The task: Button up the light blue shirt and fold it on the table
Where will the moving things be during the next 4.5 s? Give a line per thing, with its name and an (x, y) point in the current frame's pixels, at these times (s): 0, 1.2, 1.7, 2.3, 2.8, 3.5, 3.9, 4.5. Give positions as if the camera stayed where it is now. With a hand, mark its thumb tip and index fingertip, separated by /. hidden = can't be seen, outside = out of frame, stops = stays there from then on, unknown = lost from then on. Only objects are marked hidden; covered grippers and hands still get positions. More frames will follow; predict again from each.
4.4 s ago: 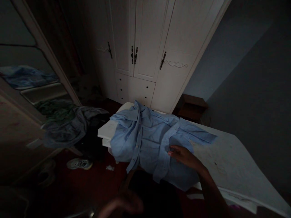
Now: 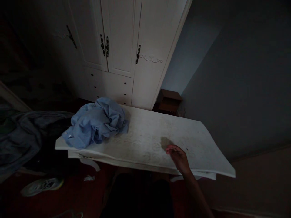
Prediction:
right hand: (170, 150)/(168, 148) (168, 155)/(164, 155) (168, 154)/(164, 154) (167, 153)/(165, 151) (167, 152)/(166, 150) (167, 153)/(165, 150) stops

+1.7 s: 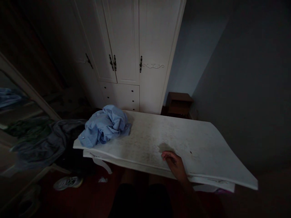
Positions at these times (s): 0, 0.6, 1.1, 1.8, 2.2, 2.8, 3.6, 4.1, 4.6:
right hand: (166, 155)/(162, 155) (164, 154)/(164, 152) (164, 153)/(165, 151) (164, 153)/(164, 151) (164, 154)/(164, 152) (164, 153)/(163, 152) (120, 171)/(120, 172) (129, 176)/(129, 169) (124, 181)/(125, 175)

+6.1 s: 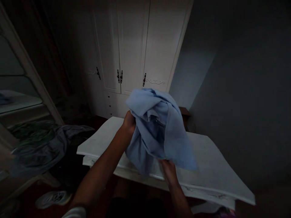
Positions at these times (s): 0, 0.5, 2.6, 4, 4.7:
light blue shirt: (158, 126) (150, 151) (123, 161) (139, 158) (146, 161)
left hand: (141, 104)/(143, 105) (126, 132)/(126, 132) (107, 174)/(118, 181) (118, 142)/(124, 134) (136, 134)/(137, 130)

